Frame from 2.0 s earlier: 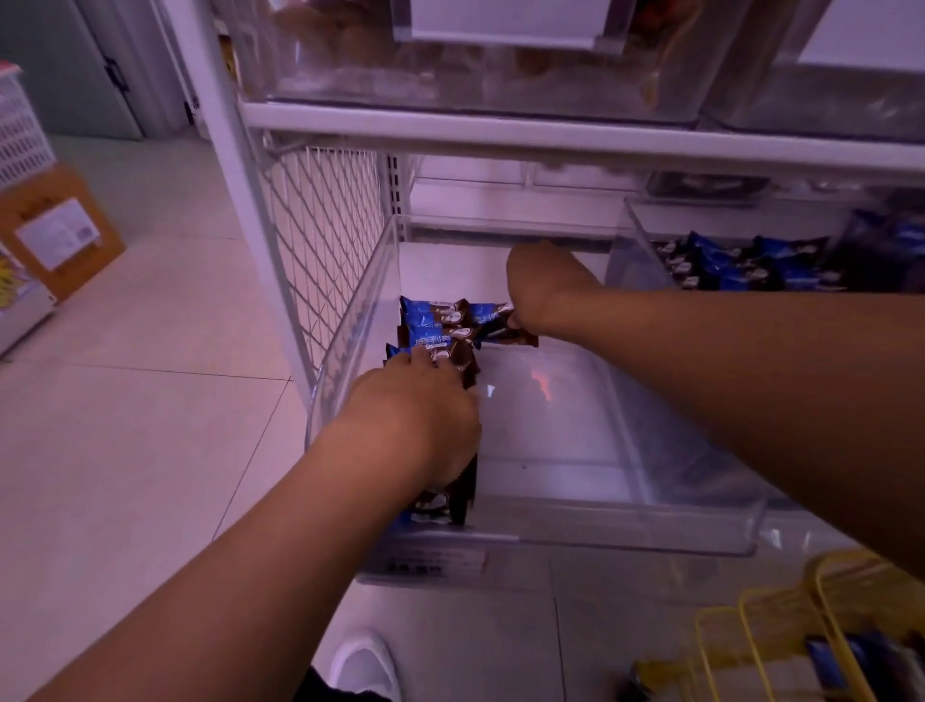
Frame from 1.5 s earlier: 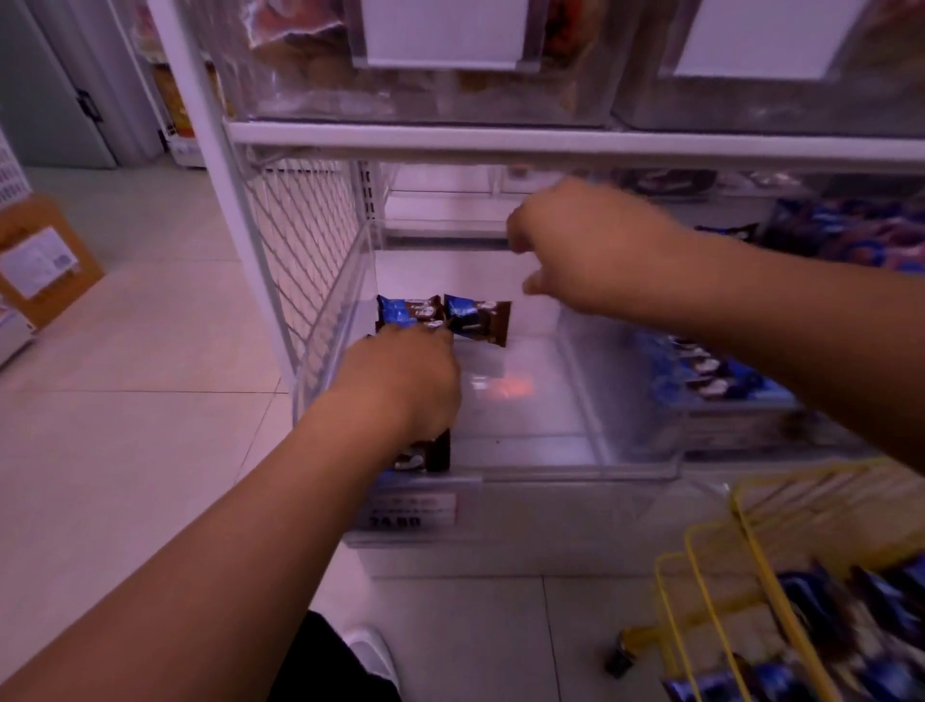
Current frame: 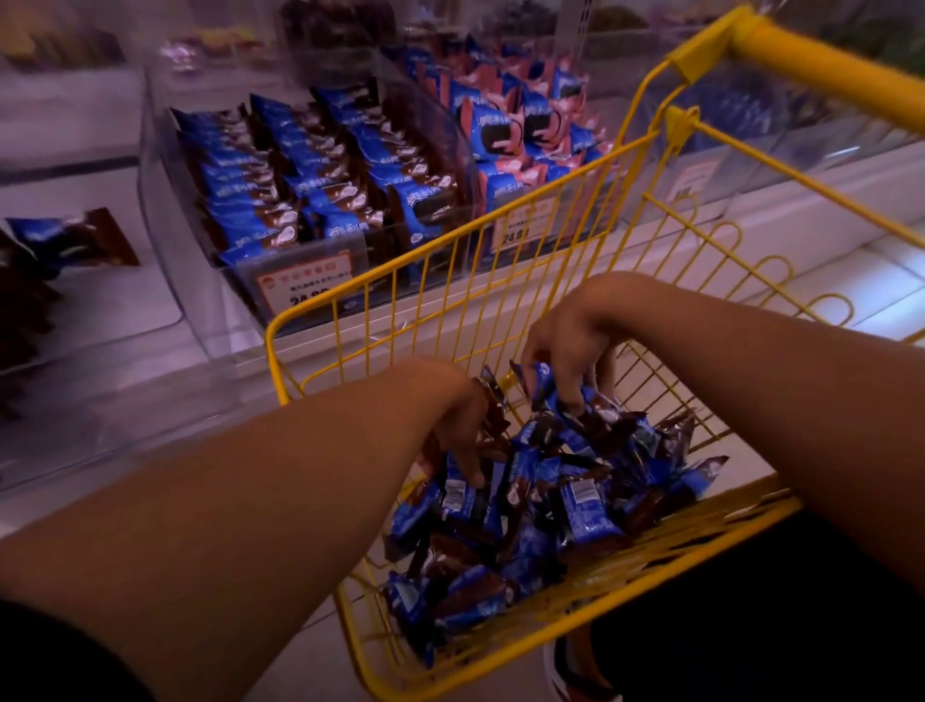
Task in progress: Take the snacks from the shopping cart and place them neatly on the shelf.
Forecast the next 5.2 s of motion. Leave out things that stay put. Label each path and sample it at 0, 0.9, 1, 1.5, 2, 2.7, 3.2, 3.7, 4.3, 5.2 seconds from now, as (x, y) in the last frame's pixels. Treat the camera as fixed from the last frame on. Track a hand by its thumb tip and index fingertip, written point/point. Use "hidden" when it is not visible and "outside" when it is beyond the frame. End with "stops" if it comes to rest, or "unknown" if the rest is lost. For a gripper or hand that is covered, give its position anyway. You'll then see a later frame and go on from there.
bunch of blue and brown snack packets: (546, 394) (421, 235) (398, 233) (403, 249) (386, 239) (363, 225) (302, 229) outside (79, 269) (21, 276)
left hand: (484, 479)/(448, 454) (294, 216)/(323, 186) (287, 172)/(340, 194) (359, 239)/(397, 215) (346, 253)/(373, 237) (320, 225)/(300, 174) (241, 192)/(250, 120) outside (45, 313)/outside outside
right hand: (583, 409)/(549, 398) (460, 254)/(411, 207) (432, 248)/(383, 199) (442, 243)/(398, 205) (451, 187)/(420, 181) (390, 176)/(405, 155) (275, 175)/(332, 172) outside (71, 296)/(53, 198) (43, 284)/(16, 270)

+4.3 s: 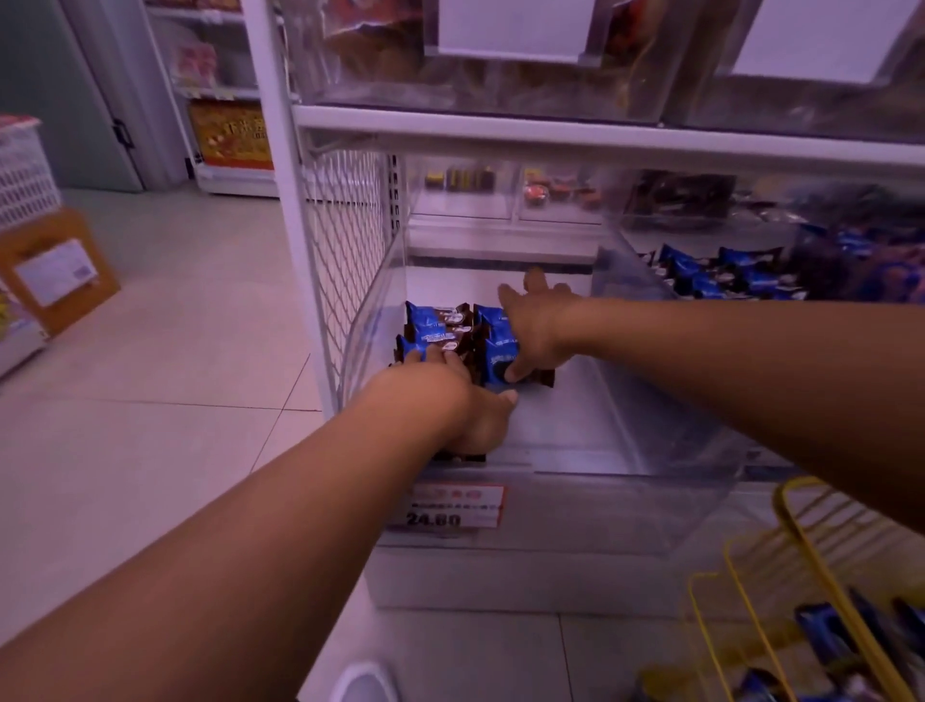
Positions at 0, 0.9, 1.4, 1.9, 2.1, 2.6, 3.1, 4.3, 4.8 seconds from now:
bunch of blue and brown snack packets: (509, 355) (487, 353) stops
left hand: (507, 392)/(441, 342) (478, 397)/(442, 346) (574, 312)/(526, 325) outside/(835, 678) outside/(751, 677) outside/(798, 663) outside outside outside
right hand: (505, 377)/(510, 297) (497, 364)/(488, 348) (698, 344)/(689, 331) outside outside/(917, 698) outside outside outside outside

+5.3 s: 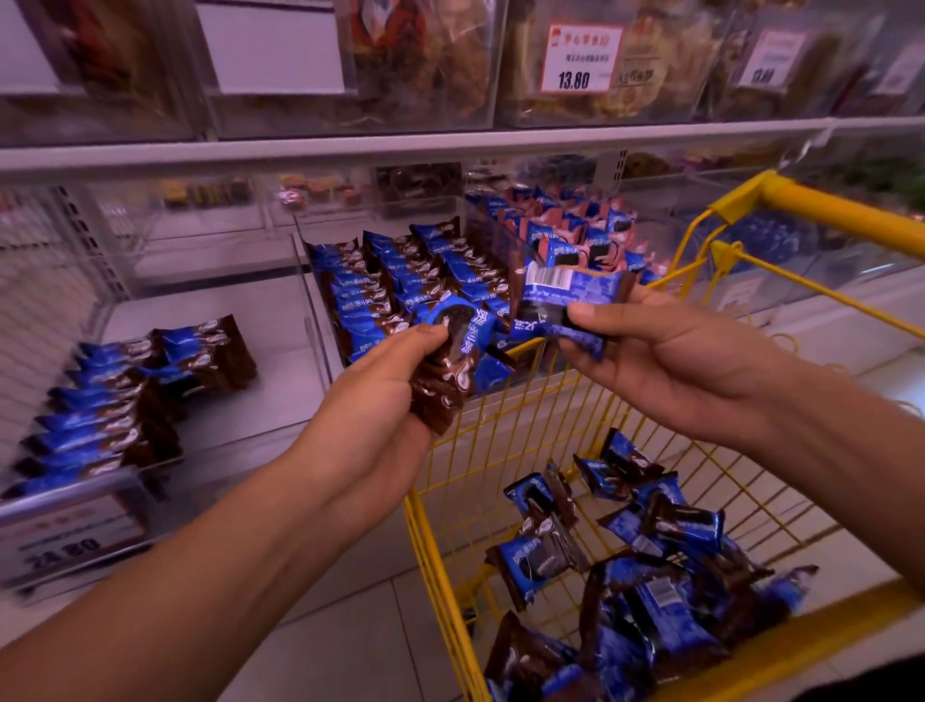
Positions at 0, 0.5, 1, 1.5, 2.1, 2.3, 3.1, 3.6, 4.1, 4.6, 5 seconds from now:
bunch of blue and brown snack packets: (506, 333) (495, 315) (473, 321) (487, 330) (473, 321) (380, 282) (202, 394) (219, 397) stops
left hand: (442, 332)/(457, 331) (456, 341)/(463, 325) (451, 337)/(465, 309) (464, 366)/(430, 316) (465, 395)/(433, 306) (388, 369)/(346, 276) (151, 432)/(161, 418) (135, 434)/(149, 404) (279, 319)/(274, 332) (589, 560)/(560, 472) (555, 516)/(573, 489)
right hand: (578, 316)/(555, 280) (542, 315)/(555, 250) (505, 338)/(511, 316) (566, 294)/(548, 278) (494, 338)/(483, 308) (397, 306)/(364, 293) (197, 420)/(186, 395) (196, 422)/(185, 351) (401, 335)/(422, 341) (602, 484)/(618, 427) (597, 503)/(602, 472)

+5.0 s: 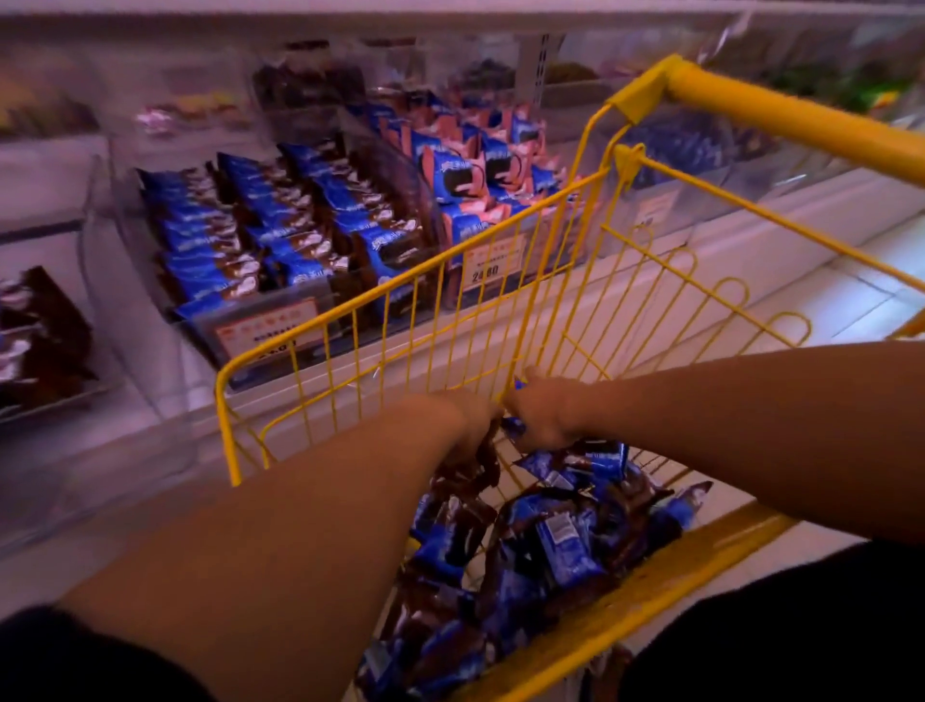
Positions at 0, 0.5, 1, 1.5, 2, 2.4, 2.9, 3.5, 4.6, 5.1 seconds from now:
bunch of blue and brown snack packets: (503, 428) (503, 441) (355, 261) (207, 262) (269, 306) (288, 296) (313, 283) (290, 258) (253, 317) (218, 356)
left hand: (462, 463)/(484, 432) (490, 439)/(479, 425) (279, 253)/(322, 269) (206, 234)/(288, 260) (254, 323)/(301, 294) (237, 302)/(271, 276) (172, 270)/(271, 281) (203, 281)/(231, 278) (160, 273)/(272, 291) (218, 473)/(213, 318)
right hand: (507, 444)/(516, 411) (527, 416)/(509, 420) (446, 244)/(416, 203) (210, 336)/(188, 251) (287, 265)/(262, 217) (292, 284)/(302, 283) (324, 292)/(313, 262) (318, 248)/(306, 228) (281, 338)/(250, 308) (232, 448)/(226, 325)

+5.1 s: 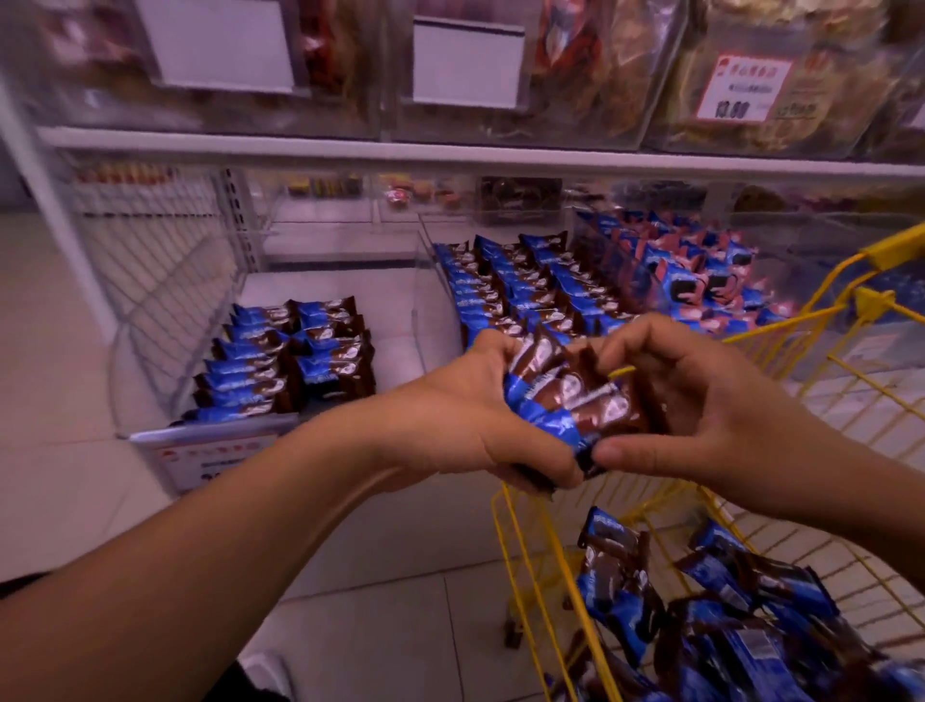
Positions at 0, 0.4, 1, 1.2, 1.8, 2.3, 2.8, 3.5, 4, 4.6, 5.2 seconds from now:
bunch of blue and brown snack packets: (571, 401) (329, 291) (325, 381) (329, 381) (328, 406) stops
pair of blue and brown snack packets: hidden hidden hidden hidden hidden (614, 537) (623, 553) (660, 509) (641, 385) (641, 404) (616, 353)
blue and brown snack packet: hidden hidden hidden hidden hidden (787, 581) (787, 581) (766, 536) (839, 452) (721, 438) (708, 396)
left hand: (565, 485)/(551, 371) (339, 356)/(342, 286) (327, 418)/(332, 364) (325, 419)/(331, 356) (453, 280)/(435, 295) (665, 559)/(642, 496) (614, 549)/(605, 526) (665, 502)/(634, 496) (637, 363)/(643, 381) (689, 432)/(660, 389) (641, 375)/(618, 347)
right hand: (610, 471)/(598, 383) (353, 335)/(345, 279) (340, 413)/(335, 367) (336, 412)/(341, 364) (537, 353)/(551, 361) (743, 557)/(700, 485) (713, 546)/(735, 517) (727, 543)/(712, 532) (759, 423)/(715, 409) (671, 394)/(644, 383) (711, 420)/(675, 381)

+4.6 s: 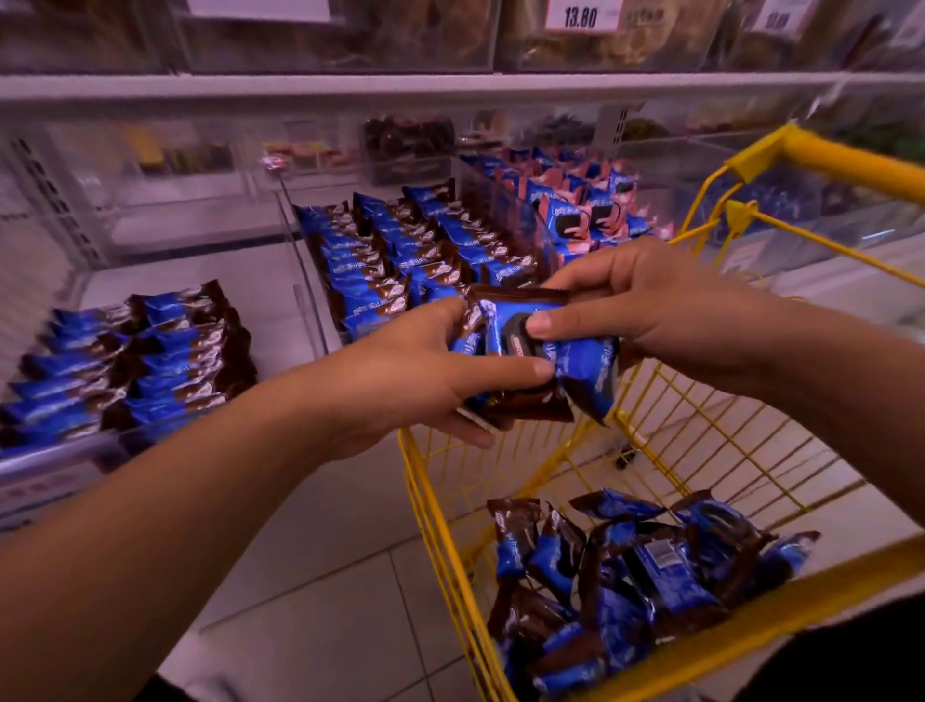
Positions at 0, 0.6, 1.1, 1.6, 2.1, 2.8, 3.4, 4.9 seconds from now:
pair of blue and brown snack packets: (506, 347) (484, 297) (470, 286) (479, 304) (425, 264) (67, 248) (68, 325) (102, 311)
blue and brown snack packet: (587, 369) (572, 326) (572, 296) (566, 278) (511, 283) (124, 291) (155, 400) (186, 459)
left hand: (555, 368)/(538, 328) (512, 317)/(494, 291) (502, 297)/(486, 277) (497, 306)/(486, 283) (425, 309)/(422, 236) (95, 313)/(99, 233) (95, 339)/(87, 319) (125, 312)/(87, 310)
right hand: (534, 331)/(517, 324) (580, 352)/(545, 317) (558, 281)/(506, 289) (560, 276)/(542, 255) (524, 310)/(514, 261) (164, 321)/(163, 228) (179, 410)/(185, 387) (169, 432)/(177, 391)

